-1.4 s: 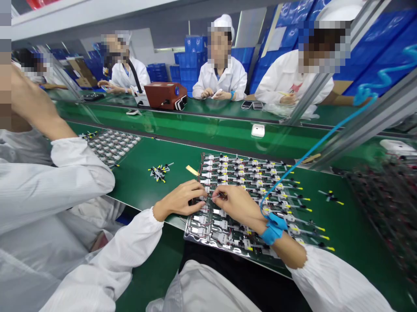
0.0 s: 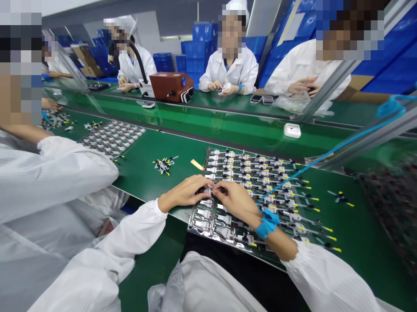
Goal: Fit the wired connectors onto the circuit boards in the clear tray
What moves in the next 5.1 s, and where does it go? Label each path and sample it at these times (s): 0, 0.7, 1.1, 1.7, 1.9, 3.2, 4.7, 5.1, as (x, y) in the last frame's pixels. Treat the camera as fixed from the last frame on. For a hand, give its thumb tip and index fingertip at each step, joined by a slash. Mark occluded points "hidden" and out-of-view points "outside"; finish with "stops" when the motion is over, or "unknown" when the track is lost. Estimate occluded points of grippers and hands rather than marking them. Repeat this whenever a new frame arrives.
wired connector with yellow tab: hidden hidden hidden (172, 156) (178, 156) (211, 199) stops
left hand: (210, 196)/(214, 188) (210, 196)/(213, 188) (202, 189)/(204, 184) (171, 158)/(175, 155) (178, 159)/(182, 155) (201, 198)/(210, 205) (207, 206)/(211, 197) (208, 207)/(211, 198)
right hand: (216, 191)/(212, 194) (215, 191)/(211, 192) (251, 194)/(248, 192) (301, 218)/(298, 215) (306, 221)/(300, 218) (237, 213)/(232, 214) (216, 203)/(212, 205) (216, 201)/(211, 204)

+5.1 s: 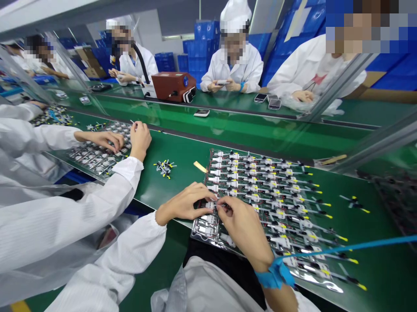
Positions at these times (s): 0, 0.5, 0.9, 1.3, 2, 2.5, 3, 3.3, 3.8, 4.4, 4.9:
wired connector with yellow tab: hidden hidden hidden hidden (170, 165) (170, 159) (228, 220) (227, 216) (216, 217) (214, 219) (212, 217)
left hand: (213, 212)/(216, 202) (213, 212)/(216, 202) (214, 213)/(216, 201) (214, 212)/(216, 201) (170, 164)/(174, 160) (170, 159)/(175, 156) (236, 221)/(229, 198) (223, 216)/(220, 200) (200, 218)/(213, 223) (209, 222)/(210, 219) (209, 221)/(214, 214)
right hand: (221, 206)/(216, 208) (221, 207)/(216, 211) (220, 206)/(215, 211) (218, 205)/(214, 210) (247, 209)/(246, 204) (259, 208)/(254, 206) (231, 227)/(223, 223) (236, 222)/(223, 213) (244, 214)/(239, 214) (221, 219)/(216, 222) (219, 220)/(216, 224)

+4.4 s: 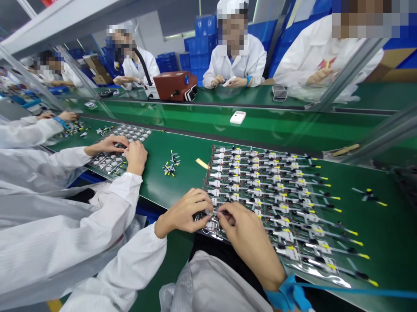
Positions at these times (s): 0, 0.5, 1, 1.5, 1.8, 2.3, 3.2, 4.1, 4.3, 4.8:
left hand: (209, 216)/(211, 214) (210, 216)/(214, 209) (210, 216)/(214, 209) (212, 217)/(214, 209) (212, 217)/(214, 210) (212, 217)/(212, 212) (209, 222)/(210, 211) (215, 244)/(217, 204) (188, 191)/(186, 173) (175, 169)/(177, 166)
right hand: (221, 213)/(216, 216) (220, 214)/(217, 218) (219, 213)/(216, 217) (220, 212)/(216, 218) (220, 213)/(216, 218) (221, 213)/(215, 218) (231, 214)/(230, 210) (245, 216)/(243, 212) (248, 217)/(246, 215) (257, 218)/(252, 216)

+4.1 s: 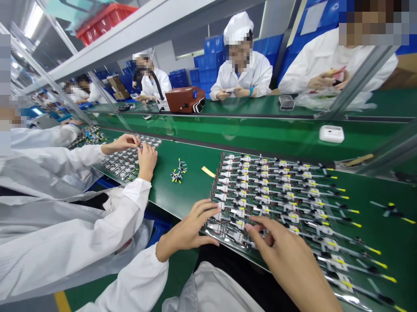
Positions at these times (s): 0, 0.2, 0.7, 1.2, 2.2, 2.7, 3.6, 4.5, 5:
wired connector with yellow tab: hidden hidden (182, 175) (206, 198) (222, 226) (228, 223) (227, 225) (215, 227) (216, 227)
left hand: (219, 252)/(222, 210) (194, 197)/(192, 179) (182, 175)/(184, 173) (207, 192)/(203, 185) (208, 224)/(219, 227) (208, 224)/(221, 230) (208, 224)/(218, 229) (211, 230)/(216, 228) (210, 229)/(217, 228)
right hand: (249, 224)/(248, 221) (252, 226)/(251, 224) (260, 226)/(257, 225) (248, 231)/(243, 221) (243, 234)/(238, 233) (248, 233)/(243, 231) (237, 231)/(237, 235) (221, 228)/(217, 233) (223, 228)/(218, 231)

